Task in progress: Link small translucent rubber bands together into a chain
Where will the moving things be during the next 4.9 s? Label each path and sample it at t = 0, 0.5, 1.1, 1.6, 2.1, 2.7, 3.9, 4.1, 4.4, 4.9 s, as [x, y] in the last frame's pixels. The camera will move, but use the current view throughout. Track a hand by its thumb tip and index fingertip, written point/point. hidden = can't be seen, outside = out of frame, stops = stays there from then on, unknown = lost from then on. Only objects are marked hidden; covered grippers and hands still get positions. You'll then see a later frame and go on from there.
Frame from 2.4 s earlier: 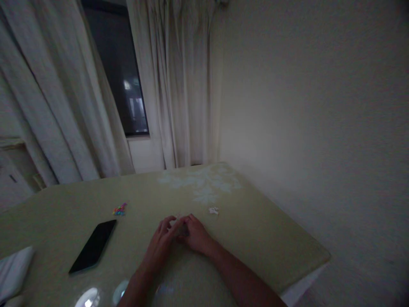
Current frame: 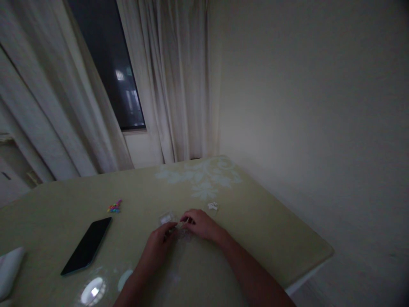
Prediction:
left hand: [175, 231]/[178, 226] [178, 231]/[182, 228] [180, 233]/[183, 228] [168, 244]/[172, 230] [179, 235]/[182, 231] [172, 243]/[175, 230] [180, 235]/[180, 222] [181, 235]/[185, 224] [181, 238]/[183, 226] [176, 229]/[180, 225]
right hand: [184, 228]/[180, 223] [180, 230]/[179, 229] [181, 234]/[179, 231] [185, 239]/[182, 221] [181, 234]/[178, 234] [184, 226]/[179, 219] [188, 253]/[180, 226] [181, 240]/[180, 229] [181, 232]/[181, 229] [181, 228]/[177, 225]

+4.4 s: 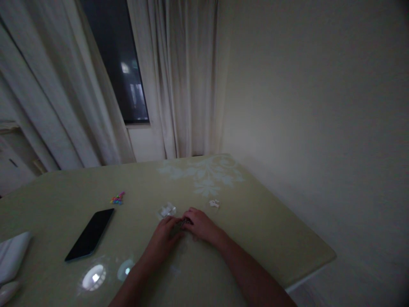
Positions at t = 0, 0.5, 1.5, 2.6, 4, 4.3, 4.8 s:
left hand: [182, 232]/[184, 221] [177, 224]/[181, 220] [181, 248]/[182, 223] [181, 225]/[184, 224] [178, 221]/[181, 223] stops
right hand: [182, 227]/[182, 224] [182, 223]/[178, 220] [192, 243]/[184, 217] [184, 225]/[183, 225] [186, 223]/[185, 221] [188, 222]/[186, 221] [188, 219]/[187, 219]

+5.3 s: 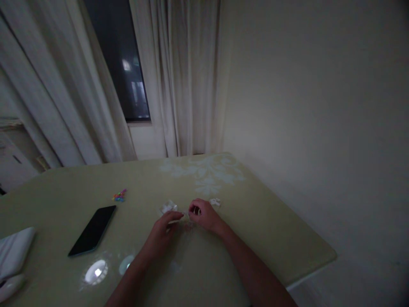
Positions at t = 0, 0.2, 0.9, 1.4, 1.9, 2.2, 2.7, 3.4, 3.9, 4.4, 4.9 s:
left hand: [177, 224]/[183, 217] [178, 223]/[183, 216] [183, 222]/[184, 223] [168, 214]/[169, 211] [168, 218]/[172, 218] [174, 222]/[176, 223] [177, 222]/[180, 222] [171, 214]/[172, 211] [172, 214]/[171, 215] [165, 222]/[171, 220] [173, 228]/[176, 231]
right hand: [191, 214]/[190, 214] [190, 216]/[189, 215] [184, 224]/[182, 221] [192, 214]/[188, 214] [182, 223]/[180, 220] [185, 222]/[184, 222] [187, 218]/[187, 218] [176, 234]/[172, 229] [181, 233]/[180, 228] [183, 229]/[182, 229] [184, 226]/[182, 221]

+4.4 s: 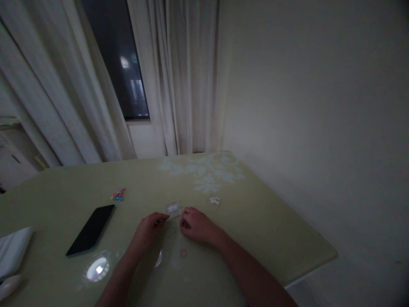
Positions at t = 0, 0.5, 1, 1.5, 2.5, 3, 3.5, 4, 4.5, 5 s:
left hand: [163, 221]/[170, 219] [172, 227]/[175, 230] [172, 221]/[174, 223] [174, 222]/[173, 225] [177, 218]/[176, 224] [177, 219]/[176, 222] [176, 220]/[175, 224] [174, 218]/[175, 218] stops
right hand: [182, 228]/[181, 228] [182, 225]/[180, 221] [180, 226]/[178, 225] [185, 212]/[184, 211] [184, 213]/[183, 211] [184, 213]/[183, 211] [184, 214]/[182, 212] [182, 215]/[182, 212] [180, 219]/[181, 215] [184, 234]/[183, 233]

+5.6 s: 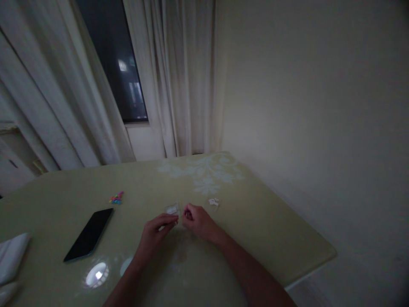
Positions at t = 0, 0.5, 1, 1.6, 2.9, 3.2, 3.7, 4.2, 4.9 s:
yellowish translucent rubber band chain: [178, 219] [177, 219] [177, 219] [179, 222] [179, 220] [177, 220] [168, 214] [164, 213] [173, 217]
left hand: [175, 222]/[177, 222] [176, 221]/[177, 220] [176, 220]/[176, 220] [176, 224]/[179, 223] [177, 222]/[179, 217] [176, 221]/[178, 220] [168, 214]/[167, 213] [166, 213]/[165, 213] [174, 219]/[173, 217]
right hand: [183, 218]/[183, 218] [191, 209]/[190, 209] [186, 232]/[183, 232] [179, 225]/[179, 225] [179, 222]/[181, 224] [177, 220]/[180, 223] [191, 202]/[191, 203] [181, 225]/[178, 225] [173, 219]/[174, 217]

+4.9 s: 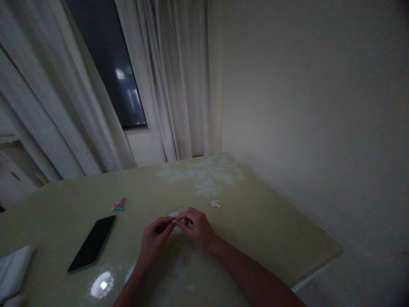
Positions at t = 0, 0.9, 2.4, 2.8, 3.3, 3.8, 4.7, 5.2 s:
left hand: [176, 223]/[176, 221] [178, 221]/[176, 220] [178, 217]/[178, 217] [178, 215]/[178, 214] [171, 216]/[172, 215] [177, 220]/[177, 218] [179, 225]/[180, 221] [181, 225]/[182, 222]
right hand: [175, 223]/[176, 221] [174, 223]/[176, 219] [198, 215]/[196, 215] [194, 218]/[194, 214] [193, 232]/[192, 231] [195, 221]/[192, 219] [181, 221]/[183, 224] [180, 222]/[182, 222]

